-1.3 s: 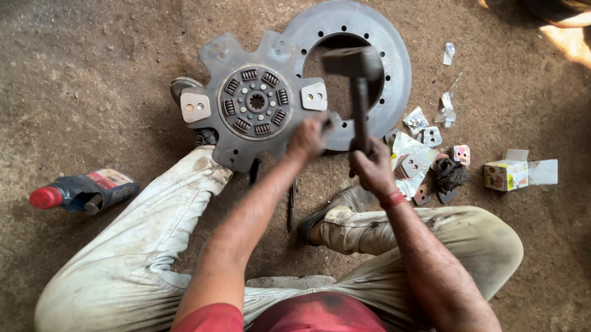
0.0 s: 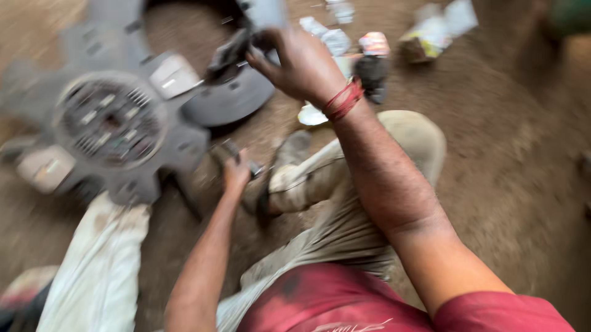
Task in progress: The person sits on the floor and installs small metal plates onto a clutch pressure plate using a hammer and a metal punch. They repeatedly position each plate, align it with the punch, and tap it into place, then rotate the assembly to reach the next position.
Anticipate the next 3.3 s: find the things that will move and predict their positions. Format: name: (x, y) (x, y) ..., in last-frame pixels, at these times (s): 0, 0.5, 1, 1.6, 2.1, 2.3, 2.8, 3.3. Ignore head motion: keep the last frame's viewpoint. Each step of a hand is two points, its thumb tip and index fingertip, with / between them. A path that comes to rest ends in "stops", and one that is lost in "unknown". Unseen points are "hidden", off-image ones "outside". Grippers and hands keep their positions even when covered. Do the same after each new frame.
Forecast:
steel hammer: (236, 50) (184, 5) stops
short thick metal punch: (241, 159) (266, 159) (266, 159) (266, 159) hidden hidden hidden hidden
dark greasy rag: (371, 76) (367, 68) (419, 95) (309, 302) (263, 240) (254, 239) (233, 237) (236, 241)
left hand: (246, 148)/(246, 157) (239, 193)/(239, 196) (267, 147)/(269, 116) (259, 195)/(299, 192) (225, 208)/(173, 173) (245, 256)/(222, 192) (177, 262)/(168, 199) (185, 213)/(206, 179)
right hand: (260, 59)/(270, 48) (360, 81)/(367, 63) (417, 100)/(408, 89) (335, 311)/(307, 211) (289, 211)/(291, 176) (253, 198)/(243, 180) (213, 195)/(220, 187) (242, 252)/(218, 239)

